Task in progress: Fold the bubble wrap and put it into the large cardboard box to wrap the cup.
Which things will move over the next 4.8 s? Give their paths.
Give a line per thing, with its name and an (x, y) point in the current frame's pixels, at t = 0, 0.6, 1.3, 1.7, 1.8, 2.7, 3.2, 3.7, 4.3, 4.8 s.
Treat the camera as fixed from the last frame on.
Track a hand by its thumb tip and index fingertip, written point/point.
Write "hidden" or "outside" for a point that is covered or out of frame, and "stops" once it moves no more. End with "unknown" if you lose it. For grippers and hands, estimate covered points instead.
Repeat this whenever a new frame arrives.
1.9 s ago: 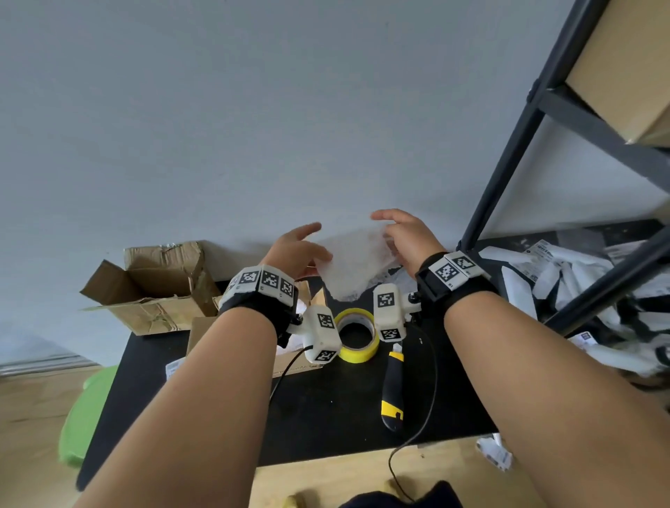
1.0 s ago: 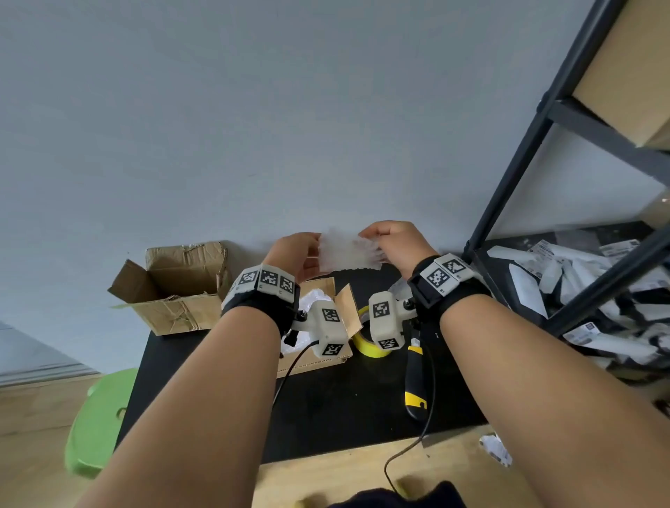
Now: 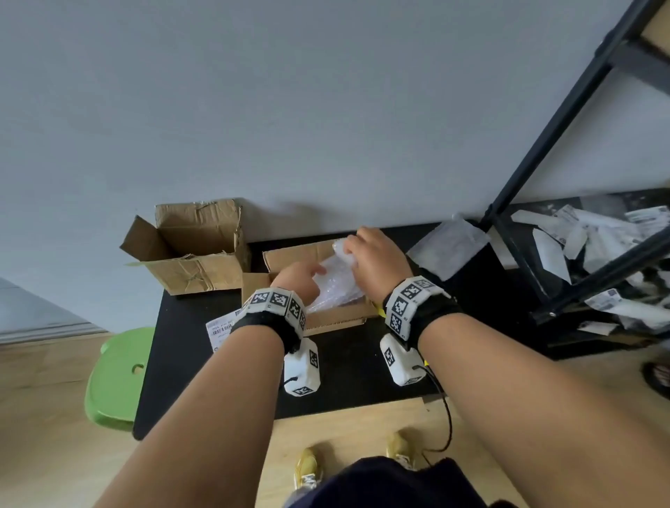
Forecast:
small bubble wrap sheet: (339, 272) (334, 284) (336, 289) (337, 288) (337, 289) (335, 291) (349, 284) stops
rectangular bubble wrap sheet: (448, 247) (448, 247) (448, 247) (448, 247) (448, 247) (448, 247) (448, 247) (447, 247) (430, 262) (432, 261)
left hand: (308, 288)/(323, 268) (315, 306)/(325, 279) (322, 303)/(328, 284) (321, 301)/(328, 285) (320, 302)/(327, 283) (323, 302)/(329, 283) (338, 255)/(346, 248) (412, 236)/(415, 225) (415, 260)/(414, 254) (416, 267)/(414, 260)
right hand: (364, 263)/(352, 258) (353, 282)/(346, 265) (349, 292)/(349, 286) (359, 283)/(356, 284) (361, 284)/(359, 287) (347, 287)/(358, 293) (409, 257)/(398, 248) (462, 274)/(456, 266) (454, 273)/(454, 272) (460, 273)/(462, 267)

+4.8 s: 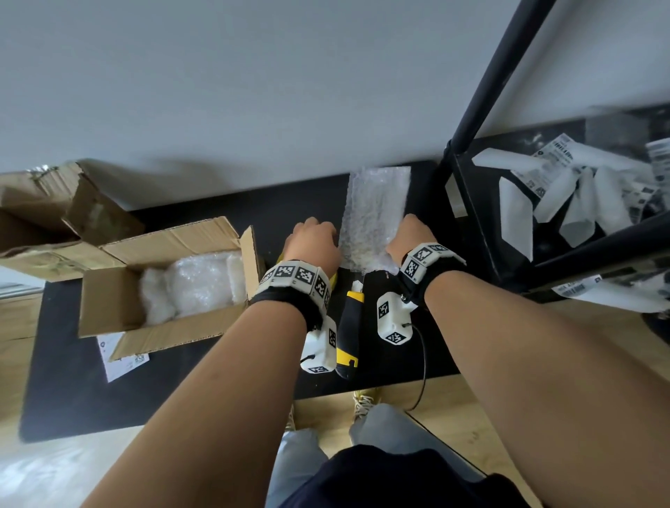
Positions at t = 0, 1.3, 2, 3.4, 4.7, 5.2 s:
rectangular bubble wrap sheet: (374, 219) (243, 202) (197, 200) (174, 214) (206, 276) (215, 276)
left hand: (328, 242)/(332, 229) (173, 202)/(188, 191) (133, 212)/(136, 204) (128, 230)/(138, 210) (168, 307)/(185, 272) (176, 308)/(190, 283)
right hand: (396, 241)/(400, 232) (258, 181)/(224, 174) (138, 126)/(170, 165) (152, 191)/(126, 181) (209, 276)/(225, 272) (232, 277)/(239, 265)

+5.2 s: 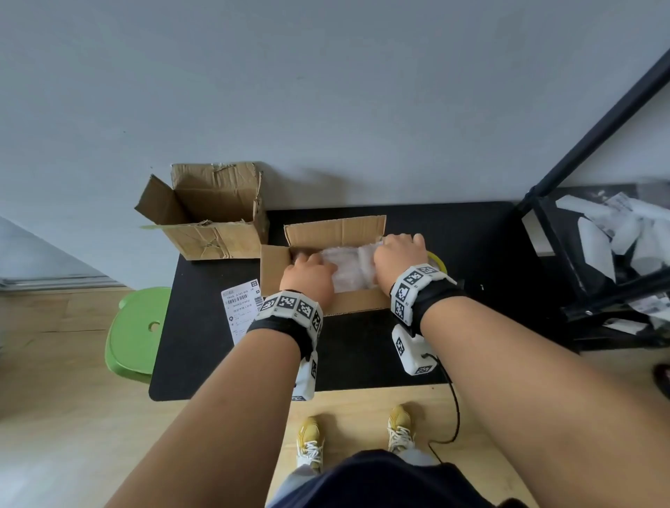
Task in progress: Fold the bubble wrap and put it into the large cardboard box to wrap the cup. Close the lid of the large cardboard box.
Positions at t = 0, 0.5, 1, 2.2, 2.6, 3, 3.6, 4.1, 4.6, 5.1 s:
rectangular bubble wrap sheet: (350, 267) (343, 270) (346, 270) (341, 243) (341, 243) (341, 243) (341, 243) hidden hidden hidden
large cardboard box: (337, 269) (337, 269) (337, 269) (340, 250) (340, 248) (343, 250) (341, 248) (339, 253) (342, 257) (347, 260)
left hand: (325, 287)/(332, 269) (329, 284)/(336, 264) (320, 282)/(326, 262) (307, 256)/(308, 241) (322, 286)/(316, 253) (303, 259)/(299, 224) (310, 251)/(308, 190) (305, 266)/(324, 237) (313, 264)/(323, 234) (331, 268)/(342, 230)
right hand: (382, 265)/(381, 258) (364, 263)/(369, 272) (372, 263)/(370, 259) (376, 250)/(377, 252) (392, 288)/(381, 259) (385, 252)/(386, 247) (386, 243)/(370, 187) (382, 254)/(362, 234) (376, 262)/(365, 238) (378, 269)/(377, 235)

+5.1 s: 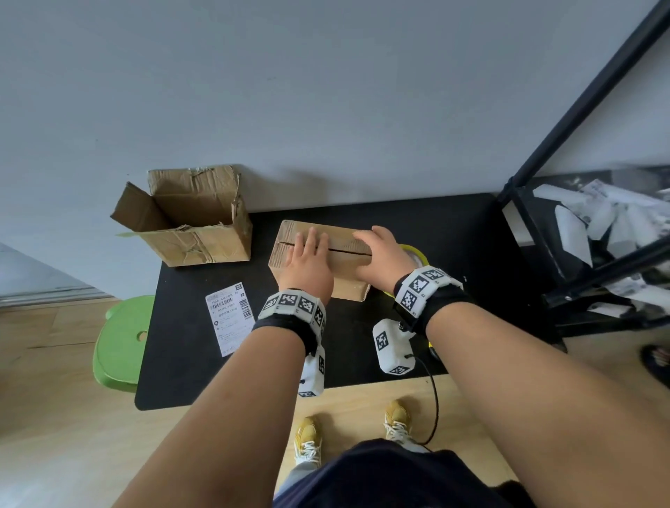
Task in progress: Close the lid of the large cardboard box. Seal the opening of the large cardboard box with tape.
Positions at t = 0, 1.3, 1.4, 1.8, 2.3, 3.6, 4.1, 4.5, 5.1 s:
large cardboard box: (327, 259) (344, 263) (347, 264) (371, 276) stops
yellow tape roll: (409, 264) (408, 253) (412, 248) (411, 230) (414, 226) (400, 212) stops
left hand: (312, 268)/(322, 229) (335, 253)/(333, 238) (335, 251)/(336, 236) (394, 214)/(387, 238) (402, 217)/(403, 226) (384, 190)/(386, 207) (390, 200)/(384, 199) (386, 186)/(385, 195) (389, 199)/(383, 196)
right hand: (359, 266)/(357, 233) (418, 248)/(413, 250) (423, 240)/(426, 252) (421, 218)/(415, 221) (424, 213)/(418, 223) (410, 208)/(412, 214) (408, 195)/(406, 204) stops

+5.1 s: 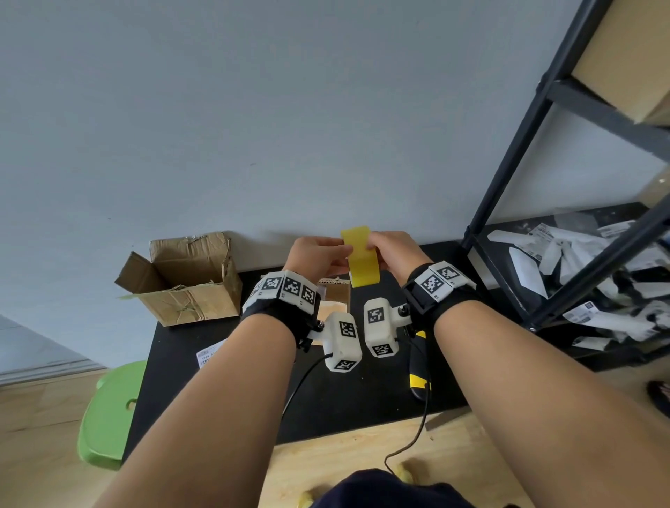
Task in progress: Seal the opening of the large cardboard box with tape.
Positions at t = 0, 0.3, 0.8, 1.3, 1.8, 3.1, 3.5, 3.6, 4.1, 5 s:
left hand: (351, 250)/(348, 248) (346, 244)/(346, 247) (356, 252)/(347, 239) (353, 244)/(342, 235) (352, 243)/(343, 233) (349, 238)/(336, 226) (358, 239)/(342, 223) (362, 249)/(344, 226) (348, 240)/(333, 232) (351, 246)/(331, 231)

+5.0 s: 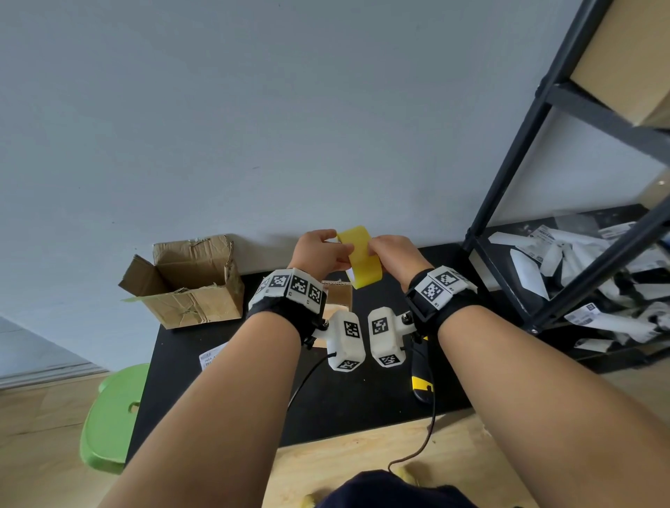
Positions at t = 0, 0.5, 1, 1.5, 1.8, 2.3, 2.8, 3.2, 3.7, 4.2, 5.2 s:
yellow tape roll: (360, 257) (359, 252) (360, 252) (361, 252) (366, 252) (367, 255) (368, 258) (368, 255) (360, 256) (362, 257) (373, 279)
left hand: (353, 248)/(333, 234) (351, 241)/(331, 230) (353, 244)/(335, 228) (351, 241)/(335, 229) (360, 250)/(351, 227) (364, 254)/(353, 231) (352, 239)/(352, 232) (350, 243)/(350, 232) (333, 232)/(338, 228) (342, 236)/(344, 236) (332, 242)/(334, 241)
right hand: (368, 250)/(370, 257) (368, 245)/(370, 253) (366, 237)/(364, 248) (370, 254)/(367, 253) (371, 238)/(369, 245) (376, 255)/(374, 255) (370, 242)/(366, 246) (371, 249)/(373, 252) (362, 256)/(356, 248) (358, 255)/(357, 241) (356, 249)/(356, 244)

